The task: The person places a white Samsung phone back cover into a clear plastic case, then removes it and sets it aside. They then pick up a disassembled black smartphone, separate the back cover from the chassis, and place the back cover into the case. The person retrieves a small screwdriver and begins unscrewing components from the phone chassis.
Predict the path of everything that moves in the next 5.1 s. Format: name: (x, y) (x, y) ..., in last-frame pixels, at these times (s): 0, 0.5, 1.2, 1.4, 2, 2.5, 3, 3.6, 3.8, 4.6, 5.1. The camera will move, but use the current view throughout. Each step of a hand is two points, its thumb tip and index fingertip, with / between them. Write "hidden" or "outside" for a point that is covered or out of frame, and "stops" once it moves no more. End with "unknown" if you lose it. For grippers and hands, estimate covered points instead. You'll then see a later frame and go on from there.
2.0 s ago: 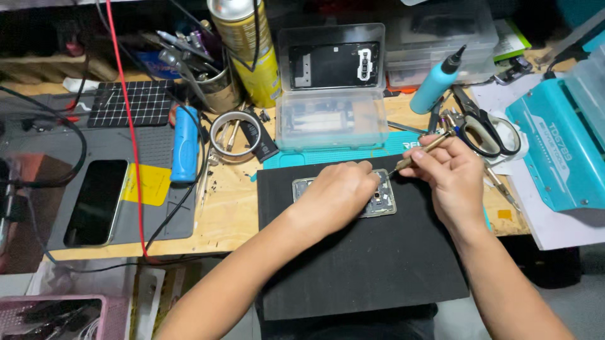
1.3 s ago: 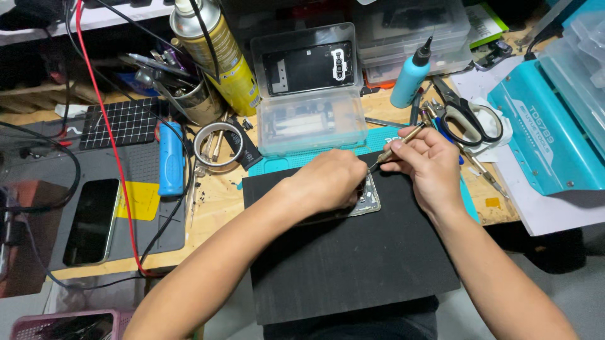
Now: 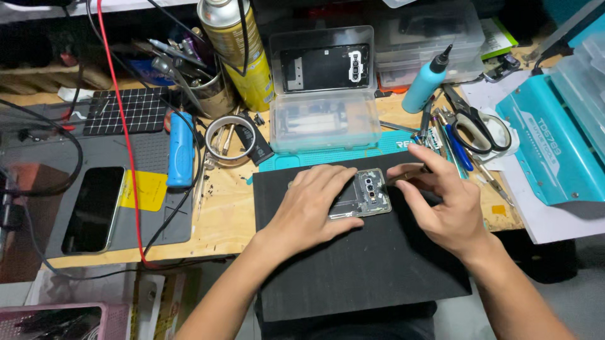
small bronze precision screwdriver: (408, 175) (400, 175) (400, 174) (402, 172) (393, 182) (401, 164) (396, 166) stops
right hand: (403, 183)/(414, 144) (396, 183)/(404, 147) (393, 181)/(397, 146) (382, 173)/(392, 142) (387, 182)/(375, 155) (391, 173)/(386, 144) (390, 174)/(383, 144) (389, 177)/(385, 144) (388, 175)/(386, 142) (388, 178)/(385, 142) (388, 176)/(386, 136)

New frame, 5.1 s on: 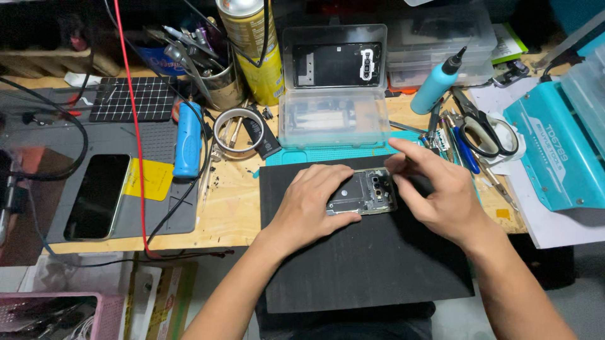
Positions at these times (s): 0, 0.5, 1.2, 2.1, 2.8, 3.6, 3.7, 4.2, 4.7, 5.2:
small bronze precision screwdriver: (399, 165) (406, 168) (438, 172) (428, 182) (419, 181) (418, 178) (421, 176) (421, 186) (411, 193) (400, 198)
left hand: (355, 219)/(349, 172) (367, 203)/(368, 167) (387, 184)/(391, 176) (388, 186)/(392, 179) (383, 186)/(392, 172) (359, 121)/(358, 109) (353, 117)/(355, 109) (364, 120)/(361, 114) (364, 211)/(356, 170) (358, 218)/(351, 173)
right hand: (395, 175)/(395, 136) (401, 176)/(406, 136) (425, 180)/(449, 140) (414, 190)/(438, 155) (407, 192)/(424, 157) (406, 187)/(423, 150) (409, 185)/(426, 148) (411, 193)/(418, 157) (404, 201)/(417, 164) (389, 206)/(392, 175)

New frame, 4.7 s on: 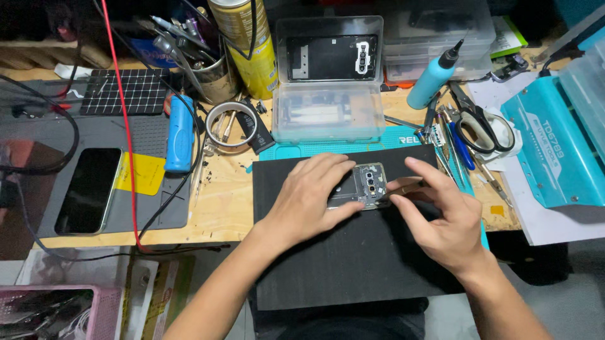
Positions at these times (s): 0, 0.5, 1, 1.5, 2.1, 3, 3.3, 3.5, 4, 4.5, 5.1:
small bronze precision screwdriver: (405, 189) (392, 193) (397, 187) (385, 196) (391, 187) (375, 199) (382, 191) (385, 185) (381, 189) (380, 193) (382, 200)
left hand: (357, 207)/(349, 164) (352, 213)/(345, 168) (353, 213)/(345, 169) (352, 212)/(345, 170) (351, 212)/(344, 170) (352, 212)/(344, 171) (352, 212)/(346, 171) (353, 212)/(346, 171) (352, 212)/(345, 172) (351, 212)/(346, 172) (365, 211)/(370, 194)
right hand: (397, 197)/(411, 159) (382, 201)/(385, 171) (384, 191)/(386, 169) (372, 199)/(373, 179) (377, 191)/(380, 166) (375, 203)/(365, 178) (376, 199)/(369, 166) (375, 193)/(376, 160) (375, 198)/(375, 161) (373, 200)/(367, 169) (369, 207)/(367, 172)

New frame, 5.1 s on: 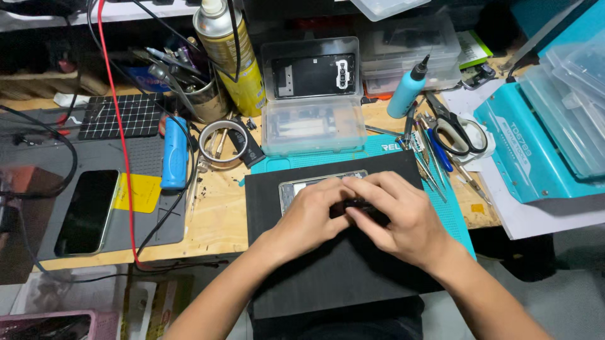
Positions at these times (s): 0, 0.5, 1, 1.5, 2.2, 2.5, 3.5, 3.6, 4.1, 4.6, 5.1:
small bronze precision screwdriver: (365, 203) (363, 198) (363, 197) (364, 198) (367, 197) (368, 197) (416, 143) (413, 149) (391, 195) (391, 197) (382, 196)
left hand: (352, 216)/(356, 199) (354, 212)/(354, 193) (352, 218)/(346, 193) (355, 219)/(339, 173) (357, 220)/(340, 174) (358, 218)/(341, 174) (344, 133)/(340, 132) (348, 128)/(345, 126) (355, 185)/(351, 157) (357, 220)/(344, 169) (356, 218)/(344, 168)
right hand: (354, 211)/(349, 178) (356, 207)/(347, 173) (358, 209)/(348, 171) (360, 210)/(349, 171) (365, 206)/(359, 168) (362, 208)/(359, 168) (402, 151)/(443, 111) (397, 164)/(430, 117) (387, 205)/(390, 169) (383, 207)/(385, 173) (375, 206)/(370, 180)

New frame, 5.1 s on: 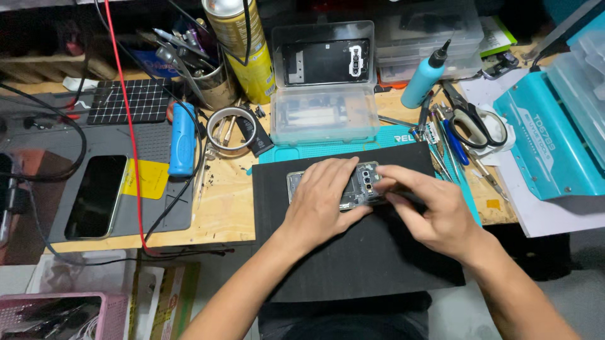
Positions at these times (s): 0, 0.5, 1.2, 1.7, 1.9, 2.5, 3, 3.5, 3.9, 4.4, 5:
small bronze precision screwdriver: (394, 188) (396, 178) (391, 183) (398, 183) (392, 183) (399, 183) (389, 189) (389, 190) (401, 183) (403, 183) (408, 183)
left hand: (366, 210)/(355, 158) (367, 210)/(354, 160) (366, 212)/(355, 162) (366, 211)/(355, 163) (366, 211)/(355, 164) (367, 212)/(355, 165) (365, 211)/(355, 166) (365, 210)/(355, 166) (366, 212)/(354, 167) (368, 211)/(354, 167) (367, 214)/(362, 175)
right hand: (387, 198)/(382, 171) (386, 190)/(383, 152) (387, 194)/(379, 160) (386, 194)/(381, 157) (384, 195)/(381, 157) (385, 196)/(384, 158) (377, 198)/(376, 164) (384, 199)/(376, 166) (384, 194)/(386, 155) (388, 193)/(390, 153) (400, 194)/(405, 154)

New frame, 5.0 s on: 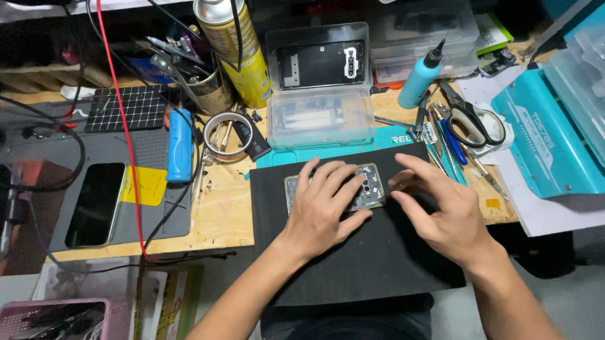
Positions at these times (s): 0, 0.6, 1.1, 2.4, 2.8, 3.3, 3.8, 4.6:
small bronze precision screwdriver: (406, 184) (418, 187) (425, 187) (435, 182) (426, 176) (424, 178) (438, 178) (424, 185)
left hand: (366, 216)/(359, 177) (370, 207)/(368, 206) (391, 213)/(381, 212) (346, 114)/(344, 110) (360, 162)/(352, 145) (341, 218)/(335, 166) (340, 219)/(341, 170) (345, 219)/(345, 164)
right hand: (398, 195)/(402, 155) (409, 194)/(424, 157) (413, 195)/(428, 159) (423, 189)/(440, 154) (414, 183)/(435, 140) (412, 184)/(431, 145) (427, 181)/(447, 149) (410, 187)/(424, 162)

